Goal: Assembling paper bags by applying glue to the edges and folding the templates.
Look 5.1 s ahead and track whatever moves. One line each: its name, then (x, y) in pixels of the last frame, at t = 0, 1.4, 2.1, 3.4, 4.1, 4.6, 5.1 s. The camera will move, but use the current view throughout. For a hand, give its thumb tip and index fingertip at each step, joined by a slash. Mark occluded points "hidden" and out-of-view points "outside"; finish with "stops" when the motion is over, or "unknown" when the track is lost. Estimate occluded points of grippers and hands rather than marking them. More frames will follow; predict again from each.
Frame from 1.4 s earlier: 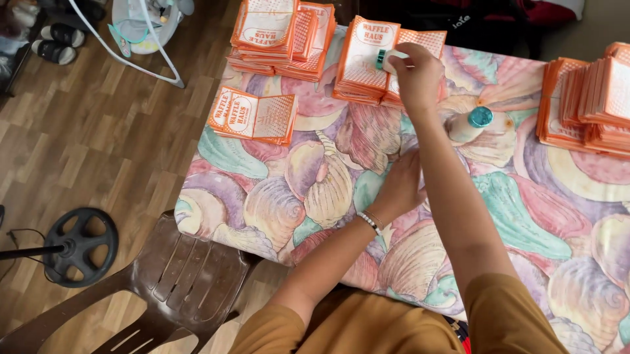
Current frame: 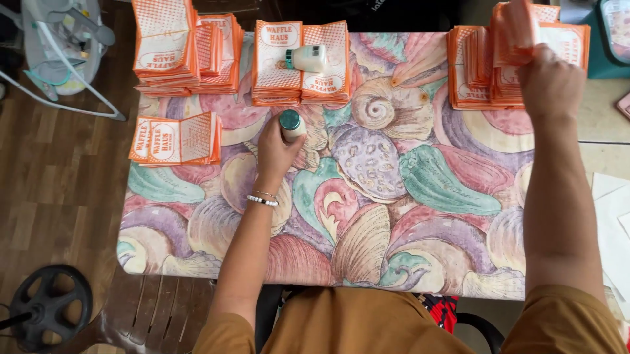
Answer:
thick stack of orange bag templates: (520, 28) (453, 185) (445, 194) (432, 186) (423, 177) (425, 182) (408, 178)
thin stack of orange bag templates: hidden hidden hidden hidden (436, 196) (442, 221) (539, 263)
left hand: (304, 136)/(289, 119) (438, 197)/(432, 181) (428, 197)/(430, 199) (406, 185)/(411, 180) (405, 174)/(405, 182) (406, 194)/(400, 184) (390, 190)/(387, 181)
right hand: (529, 59)/(538, 65) (445, 204)/(500, 190) (438, 206)/(458, 197) (450, 211)/(445, 216) (451, 195)/(467, 184) (453, 207)/(451, 218) (625, 263)/(603, 255)

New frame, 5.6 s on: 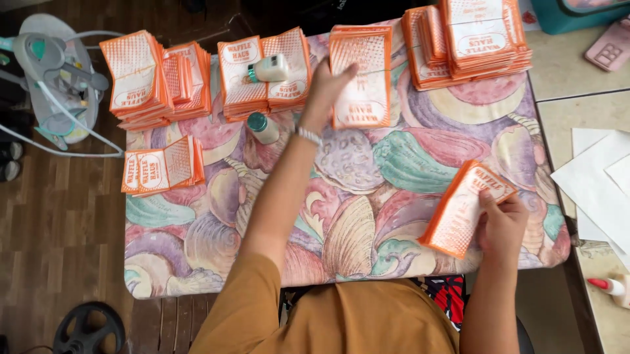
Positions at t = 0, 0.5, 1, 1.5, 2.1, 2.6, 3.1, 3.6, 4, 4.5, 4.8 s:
thick stack of orange bag templates: (360, 77) (363, 56) (357, 71) stops
thin stack of orange bag templates: (465, 208) (455, 210) (425, 198) (411, 208) (416, 223) (400, 217) (403, 214) (384, 209) (386, 207) (382, 201) (370, 154)
left hand: (359, 67)/(352, 68) (365, 45)/(345, 20) (406, 198)/(405, 192) (401, 217)/(391, 202) (371, 204)/(387, 204) (368, 226)/(365, 196) (358, 210)/(363, 204) (364, 198)/(366, 174) (381, 212)/(379, 179) (359, 225)/(382, 172) (352, 181)/(370, 131)
right hand: (484, 192)/(488, 184) (476, 195)/(479, 190) (422, 200)/(447, 189) (417, 214)/(433, 196) (416, 227)/(469, 188) (419, 220)/(428, 204) (427, 221)/(434, 222) (411, 215)/(427, 176) (405, 216)/(432, 165) (398, 232)/(384, 167) (383, 184)/(369, 122)

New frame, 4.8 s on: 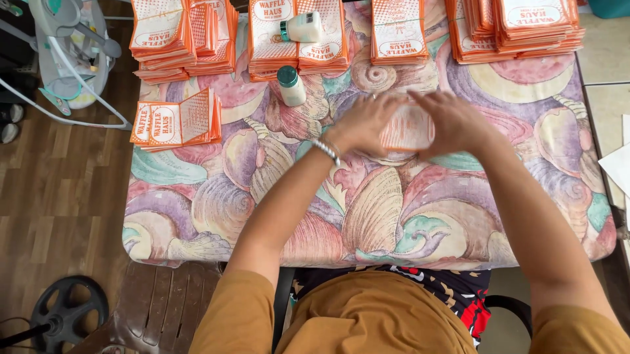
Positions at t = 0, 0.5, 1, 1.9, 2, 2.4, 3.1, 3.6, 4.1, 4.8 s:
thin stack of orange bag templates: (408, 126) (401, 97) (407, 98) (403, 94) stops
orange Waffle Haus bag template: hidden hidden hidden hidden hidden (359, 192) (321, 199) (309, 201) stops
orange Waffle Haus bag template: hidden hidden hidden hidden hidden (388, 196) (364, 200) stops
orange Waffle Haus bag template: hidden hidden hidden (413, 169) (399, 171) (419, 201) (412, 198) (419, 197) stops
orange Waffle Haus bag template: hidden hidden hidden hidden hidden hidden hidden hidden (411, 96) (492, 170)
left hand: (383, 155)/(410, 100) (376, 127)/(372, 63) (374, 127)/(377, 80) (377, 134)/(406, 164) (378, 171)/(383, 165) (357, 202)/(351, 192) (344, 233)/(358, 208) (357, 247)/(366, 215) (392, 245)/(408, 222) (403, 246)/(418, 224)
right hand: (418, 160)/(408, 92) (391, 132)/(391, 101) (403, 135)/(409, 101) (430, 200)/(435, 201) (427, 195)/(426, 192) (401, 200)/(417, 200) (410, 191)/(430, 163) (433, 170)/(480, 139) (387, 120)/(382, 119) (530, 210)/(516, 203)

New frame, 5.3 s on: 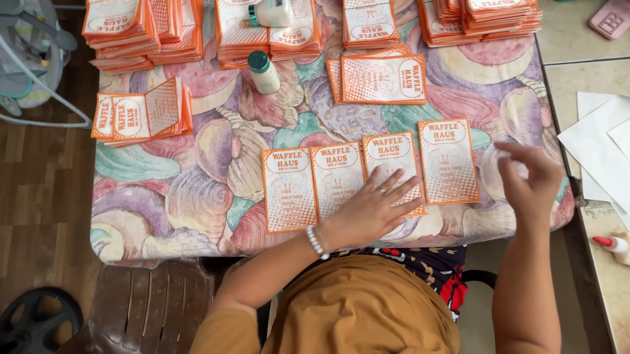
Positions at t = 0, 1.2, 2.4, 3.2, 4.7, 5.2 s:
orange Waffle Haus bag template: hidden (482, 119) (510, 168) (499, 167) (490, 168) (490, 168)
white glue bottle with red nozzle: (615, 246) (615, 246) (615, 246) (615, 246) outside outside
left hand: (407, 219)/(424, 200) (407, 208)/(414, 188) (464, 213)/(477, 192) (456, 206)/(473, 193) (443, 195)/(448, 188) (444, 200)/(459, 184)
right hand: (507, 159)/(499, 144) (530, 151)/(520, 127) (530, 193)/(553, 189) (516, 200)/(517, 189) outside outside

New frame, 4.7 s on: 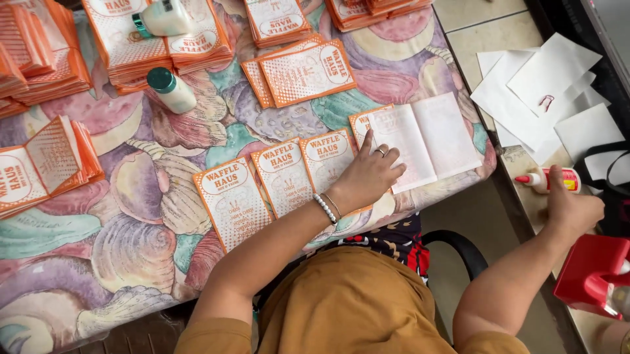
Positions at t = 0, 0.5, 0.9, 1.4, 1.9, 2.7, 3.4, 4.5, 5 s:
white glue bottle with red nozzle: (551, 180) (585, 174) (519, 189) (441, 188) (432, 189) (464, 183) (473, 182) (486, 179) (490, 145)
left hand: (394, 178)/(397, 170) (396, 182)/(405, 164) (398, 182)/(407, 161) (397, 182)/(405, 162) (395, 186)/(403, 163) (397, 184)/(405, 161) (397, 183)/(404, 162) (394, 184)/(404, 163) (381, 135)/(386, 139)
right hand: (552, 164)/(561, 200) (557, 166)/(575, 168) (505, 181)/(518, 186) (425, 181)/(435, 185) (415, 184)/(432, 185) (449, 170)/(466, 179) (461, 170)/(481, 177) (475, 166)/(488, 180) (490, 133)/(494, 143)

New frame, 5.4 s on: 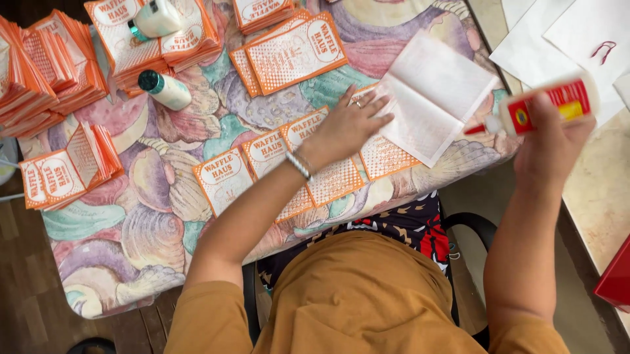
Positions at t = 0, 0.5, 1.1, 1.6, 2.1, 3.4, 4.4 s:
orange Waffle Haus bag template: (430, 96) (422, 119) stops
white glue bottle with red nozzle: (541, 108) (507, 171) (461, 177) (472, 175) (491, 168) (495, 166) (538, 156)
left hand: (374, 128)/(395, 116) (401, 177)/(413, 164) (399, 177)/(414, 161) (402, 178)/(413, 162) (399, 177)/(411, 163) stops
right hand: (537, 96)/(546, 103) (489, 159)/(504, 162) (440, 166)/(460, 175) (451, 163)/(478, 169) (475, 154)/(499, 162) (479, 152)/(499, 156) (526, 142)/(557, 149)

